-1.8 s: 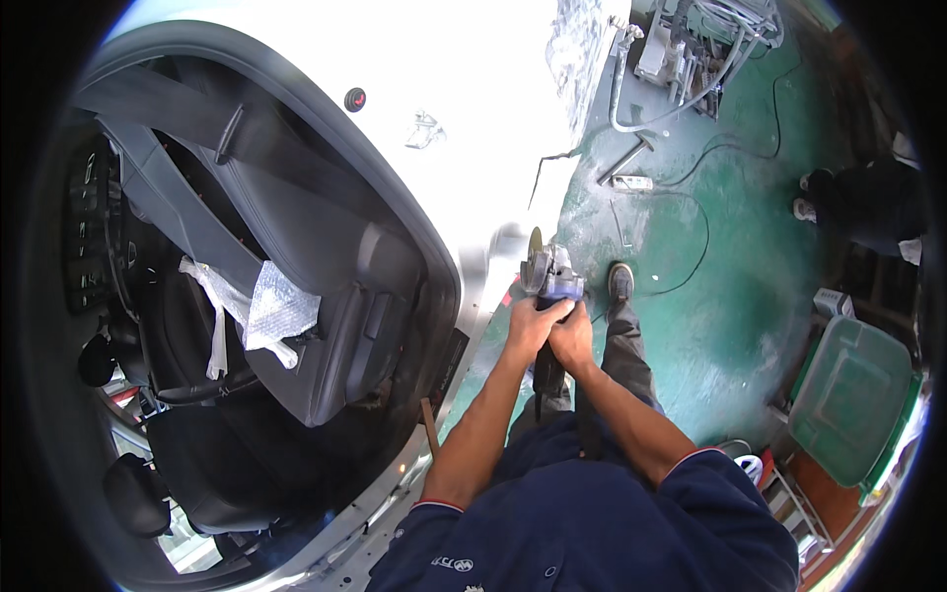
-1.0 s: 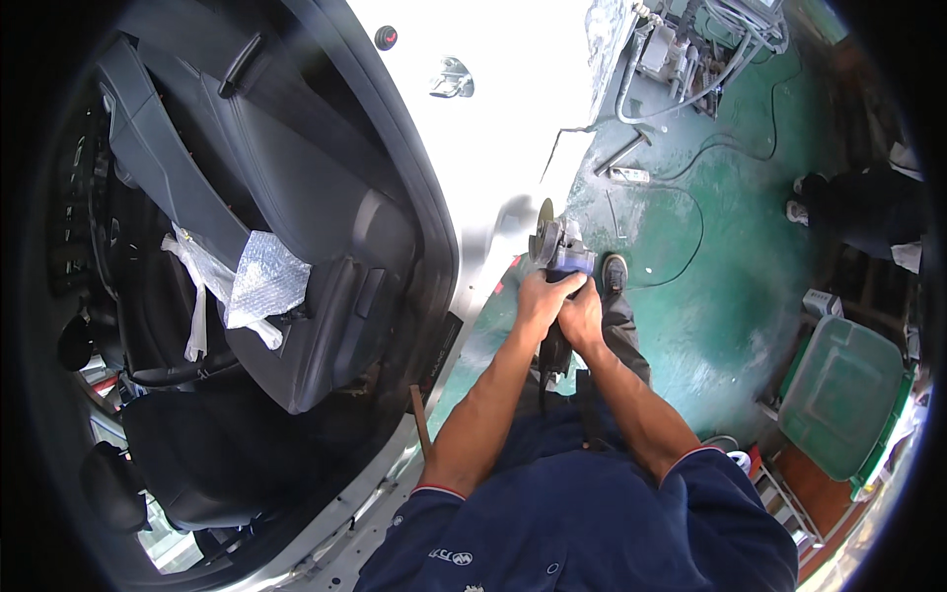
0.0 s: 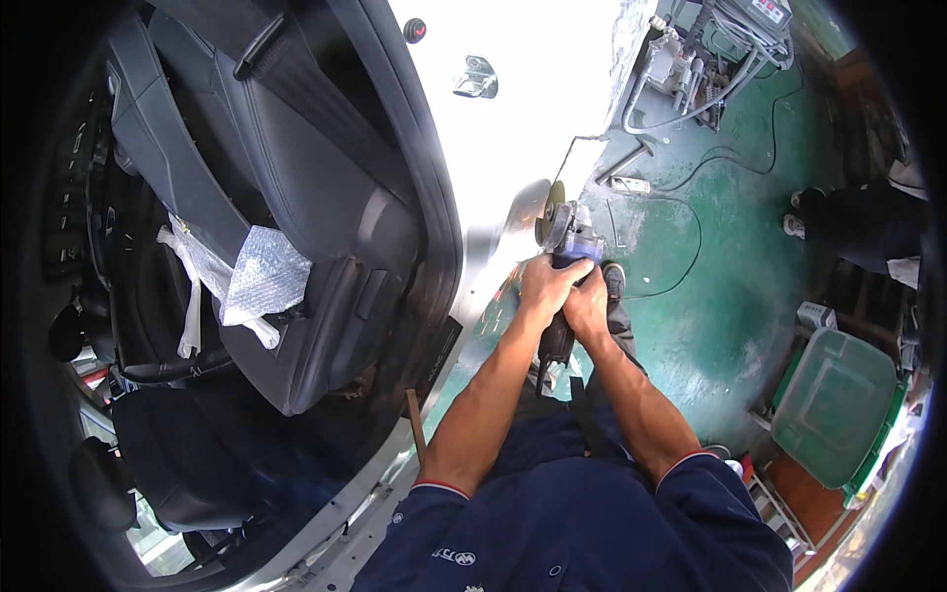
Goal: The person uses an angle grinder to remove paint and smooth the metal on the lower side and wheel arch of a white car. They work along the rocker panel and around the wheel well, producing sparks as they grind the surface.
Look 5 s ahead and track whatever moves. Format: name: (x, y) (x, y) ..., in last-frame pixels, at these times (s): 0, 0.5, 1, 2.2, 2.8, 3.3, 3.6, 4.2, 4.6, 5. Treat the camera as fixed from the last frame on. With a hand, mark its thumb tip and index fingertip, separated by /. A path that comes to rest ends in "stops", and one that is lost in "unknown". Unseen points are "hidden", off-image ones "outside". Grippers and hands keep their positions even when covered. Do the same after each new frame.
blue and black angle grinder: (574, 247) (573, 247) (571, 250) (570, 247) (558, 293) (558, 285) (564, 263) (569, 255) stops
left hand: (585, 264)/(574, 262) (584, 263)/(577, 257) (583, 265)/(575, 261) (581, 262)/(574, 259) (569, 307)/(561, 307) (569, 298)/(561, 300) (575, 276)/(565, 277) (580, 270)/(568, 268) stops
right hand: (559, 274)/(577, 269) (558, 274)/(576, 270) (557, 276)/(575, 274) (553, 273)/(574, 272) (542, 316)/(565, 317) (541, 309)/(560, 308) (549, 287)/(568, 285) (550, 277)/(569, 273) stops

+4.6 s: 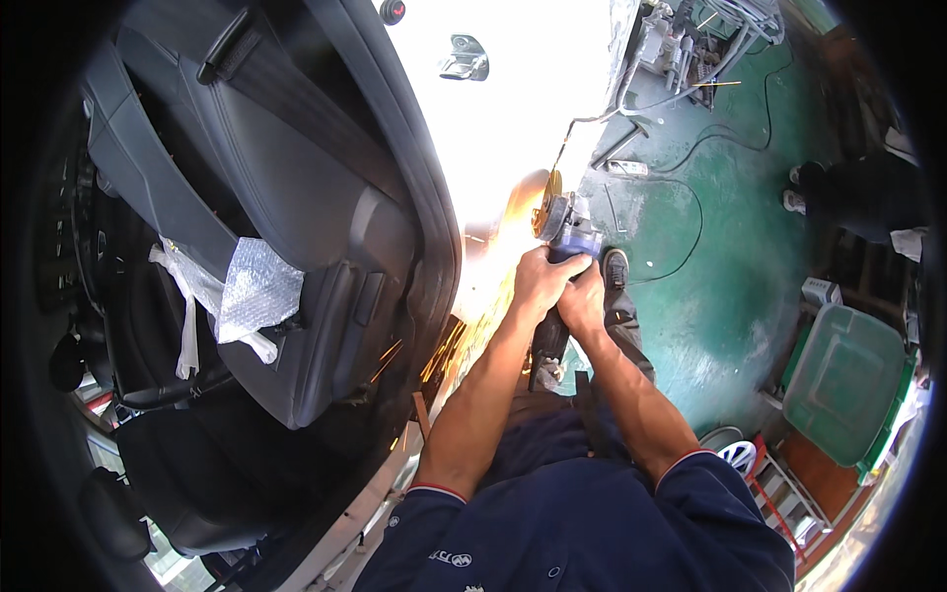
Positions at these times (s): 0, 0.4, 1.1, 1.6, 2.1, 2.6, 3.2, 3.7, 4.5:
blue and black angle grinder: (573, 240) (569, 244) (557, 280) (560, 291) (569, 261) (569, 255) stops
left hand: (585, 258)/(574, 251) (582, 261)/(573, 255) (568, 294)/(562, 293) (570, 305)/(557, 306) (574, 281)/(565, 275) (577, 275)/(564, 267) (577, 273)/(564, 267) (578, 271)/(569, 265) (575, 268)/(567, 259)
right hand: (557, 268)/(574, 262) (554, 271)/(573, 266) (541, 303)/(563, 303) (545, 314)/(565, 311) (554, 288)/(570, 278) (555, 281)/(568, 271) stops

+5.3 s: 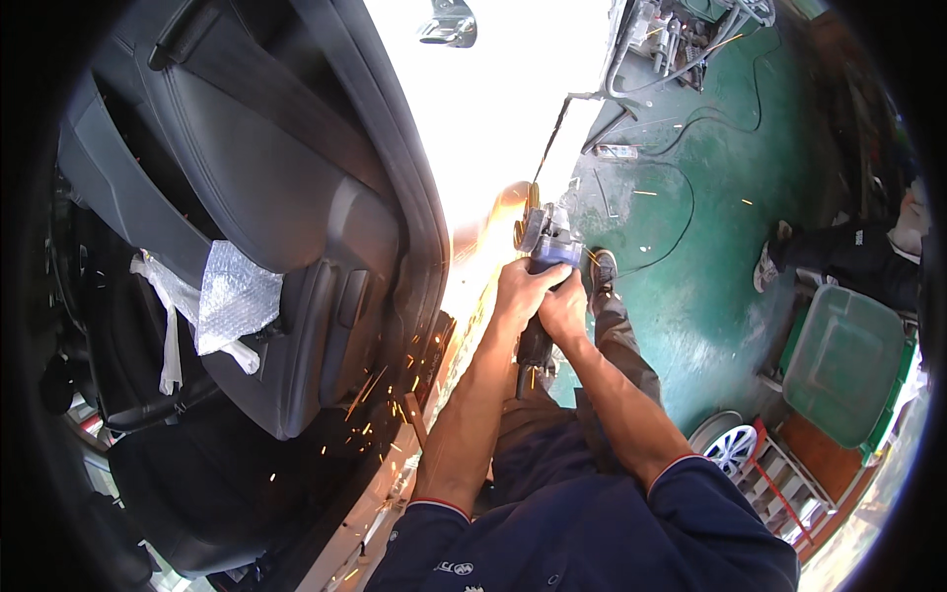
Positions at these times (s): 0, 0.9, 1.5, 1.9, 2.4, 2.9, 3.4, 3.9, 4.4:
blue and black angle grinder: (555, 252) (552, 278) (556, 260) (555, 257) (554, 256) (554, 252) (550, 257) (548, 264) (546, 296)
left hand: (564, 267)/(558, 263) (563, 293)/(552, 293) (565, 274)/(550, 276) (565, 272)/(552, 273) (563, 272)/(555, 267) (562, 270)/(553, 261) (560, 274)/(552, 268) (558, 278)/(550, 272) (556, 311)/(547, 310)
right hand: (537, 277)/(559, 272) (539, 304)/(555, 296) (538, 286)/(558, 274) (537, 283)/(557, 275) (537, 282)/(556, 271) (537, 276)/(555, 266) (533, 281)/(553, 273) (535, 285)/(552, 280) (535, 317)/(552, 314)

